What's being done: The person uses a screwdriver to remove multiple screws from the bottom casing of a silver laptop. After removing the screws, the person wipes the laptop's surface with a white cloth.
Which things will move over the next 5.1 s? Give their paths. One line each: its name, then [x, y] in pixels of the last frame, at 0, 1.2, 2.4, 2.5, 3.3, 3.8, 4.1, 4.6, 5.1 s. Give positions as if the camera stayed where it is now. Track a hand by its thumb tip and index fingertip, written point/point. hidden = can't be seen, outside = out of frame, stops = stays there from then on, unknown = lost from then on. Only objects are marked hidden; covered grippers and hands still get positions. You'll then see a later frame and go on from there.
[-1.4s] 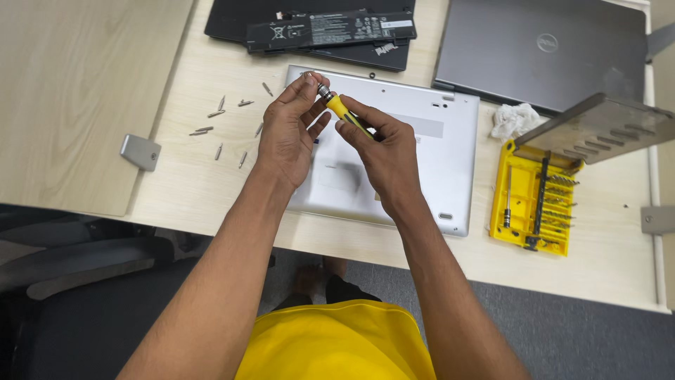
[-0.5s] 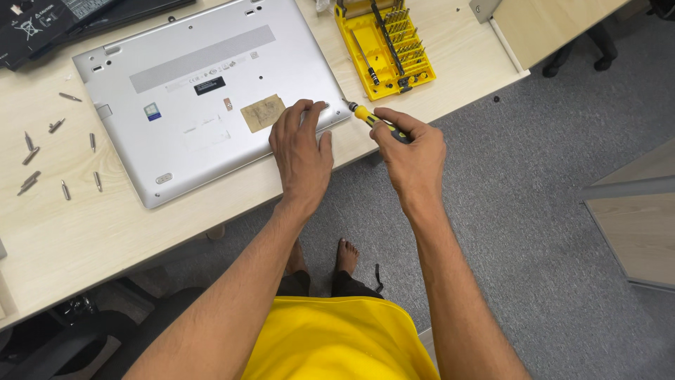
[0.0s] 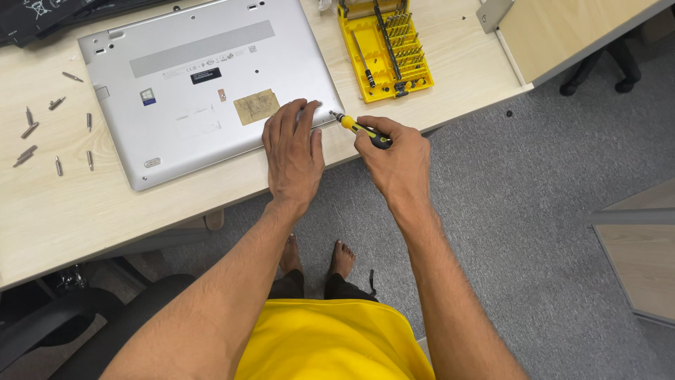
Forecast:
yellow and black screwdriver: [361, 129] [345, 120] [350, 109] [354, 113] [358, 121] [350, 122] stops
left hand: [318, 134]/[313, 104] [319, 134]/[314, 104] [342, 122]/[345, 107] [348, 127]/[346, 108] [336, 126]/[333, 105] [336, 127]/[334, 106] [335, 127]/[334, 105] [338, 128]/[340, 120] [336, 126]/[328, 98]
right hand: [360, 134]/[364, 120] [349, 122]/[352, 114] [337, 117]/[337, 94] [354, 113]/[357, 107] [356, 127]/[366, 119] [350, 125]/[354, 119] [350, 122]/[358, 120] [349, 130]/[364, 111] [351, 133]/[355, 123]

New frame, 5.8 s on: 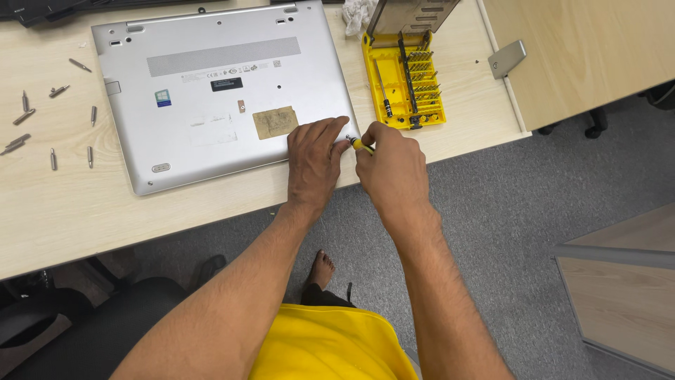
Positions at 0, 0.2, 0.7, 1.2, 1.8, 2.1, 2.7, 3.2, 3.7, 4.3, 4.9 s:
yellow and black screwdriver: [364, 147] [363, 149] [362, 146] [361, 145] [362, 147] [360, 147] [296, 149] [189, 188] [188, 186] [168, 187] [190, 185]
left hand: [347, 145]/[345, 120] [346, 145]/[346, 129] [346, 144]/[345, 129] [348, 145]/[345, 130] [346, 145]/[345, 130] [346, 143]/[343, 129] [273, 158]/[259, 130] [186, 196]/[159, 180] [188, 194]/[162, 180] stops
right hand: [359, 150]/[368, 143] [363, 159]/[368, 141] [358, 148]/[365, 144] [359, 143]/[368, 140] [357, 148]/[364, 151] [356, 141]/[364, 145] [299, 162]/[301, 139] [188, 194]/[193, 182] [188, 192]/[196, 181] [160, 182]/[179, 184] [197, 198]/[207, 176]

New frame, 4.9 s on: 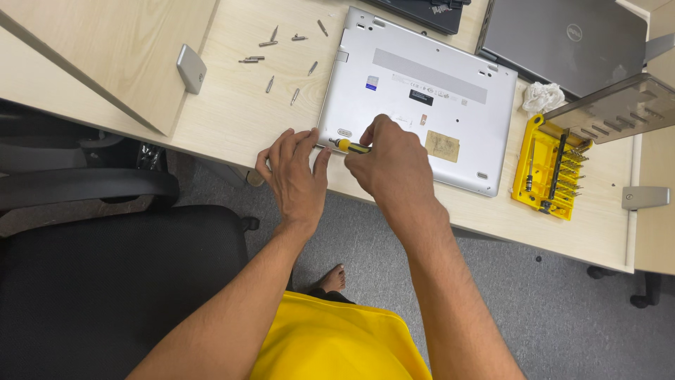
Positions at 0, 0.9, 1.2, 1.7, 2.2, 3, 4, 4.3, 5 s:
yellow and black screwdriver: [353, 148] [340, 147] [342, 147] [355, 155] [360, 136] [555, 198] [544, 194] [542, 192] [536, 187]
left hand: [328, 155]/[314, 135] [328, 156]/[316, 138] [328, 156]/[317, 136] [329, 157]/[316, 137] [328, 156]/[315, 137] [453, 200]/[470, 177] [452, 226]/[470, 181] [451, 225]/[471, 181] [478, 211]/[485, 172]
right hand: [355, 162]/[369, 148] [344, 141]/[350, 151] [347, 152]/[349, 150] [356, 165]/[369, 150] [362, 129]/[388, 102] [575, 191]/[613, 189] [548, 199]/[572, 200] [543, 198]/[569, 196] [561, 182]/[562, 190]

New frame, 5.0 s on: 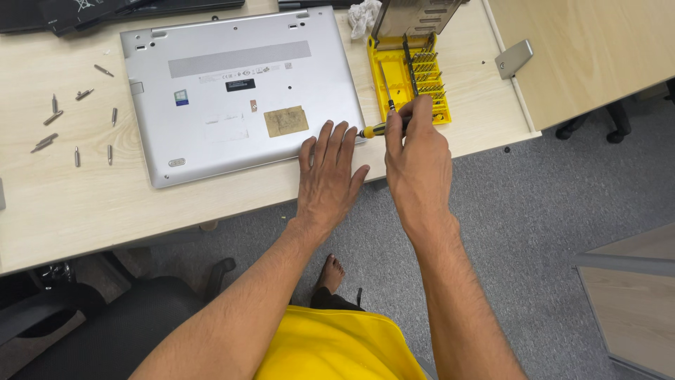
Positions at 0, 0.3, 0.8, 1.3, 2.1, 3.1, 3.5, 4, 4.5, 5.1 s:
yellow and black screwdriver: [381, 129] [387, 125] [384, 129] [381, 136] [389, 149] [385, 137] [387, 131] [391, 132] [389, 138] [383, 130]
left hand: [366, 170]/[352, 132] [362, 163]/[350, 129] [363, 164]/[352, 128] [364, 164]/[354, 132] [372, 150]/[370, 114] [347, 140]/[347, 115] stops
right hand: [394, 115]/[405, 120] [394, 108]/[409, 116] [385, 123]/[400, 124] [383, 140]/[388, 138] [392, 156]/[404, 154] [393, 151]/[395, 140] [388, 140]/[402, 129] [390, 125]/[425, 122] [410, 130]/[424, 157] [386, 129]/[407, 141]

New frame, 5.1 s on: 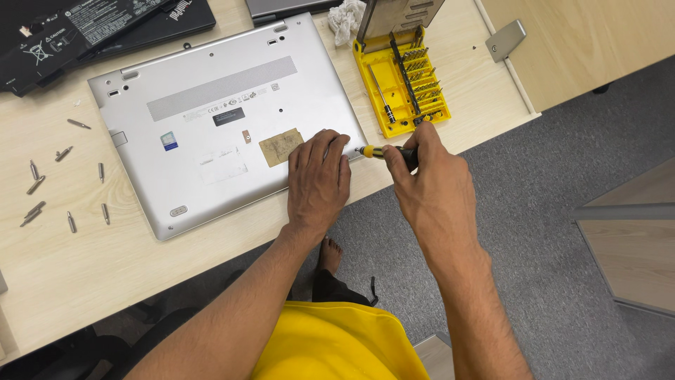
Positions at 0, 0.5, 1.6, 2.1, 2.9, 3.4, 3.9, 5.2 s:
right hand: [387, 152]/[409, 160] [388, 155]/[403, 163] [399, 182]/[397, 169] [397, 182]/[396, 170] [396, 181]/[398, 168] [383, 166]/[394, 162] [392, 172]/[407, 162] [390, 159]/[402, 151]

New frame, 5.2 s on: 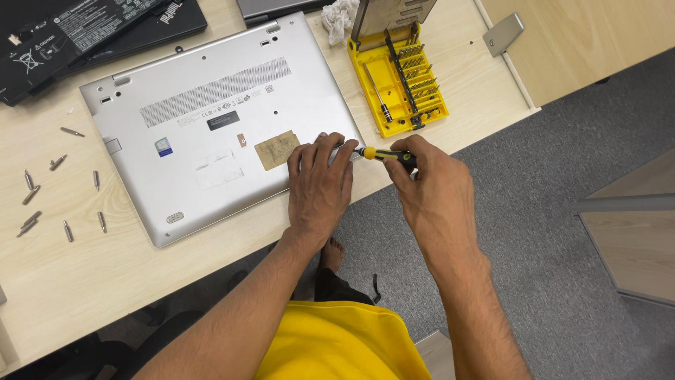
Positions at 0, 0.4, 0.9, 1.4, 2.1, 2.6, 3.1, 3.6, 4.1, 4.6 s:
right hand: [387, 159]/[398, 150] [385, 160]/[402, 157] [400, 154]/[409, 167] [392, 168]/[402, 163] [384, 151]/[395, 175] [387, 164]/[391, 157] [378, 165]/[381, 155] [382, 164]/[388, 163] [386, 177]/[397, 178] [379, 173]/[385, 168]

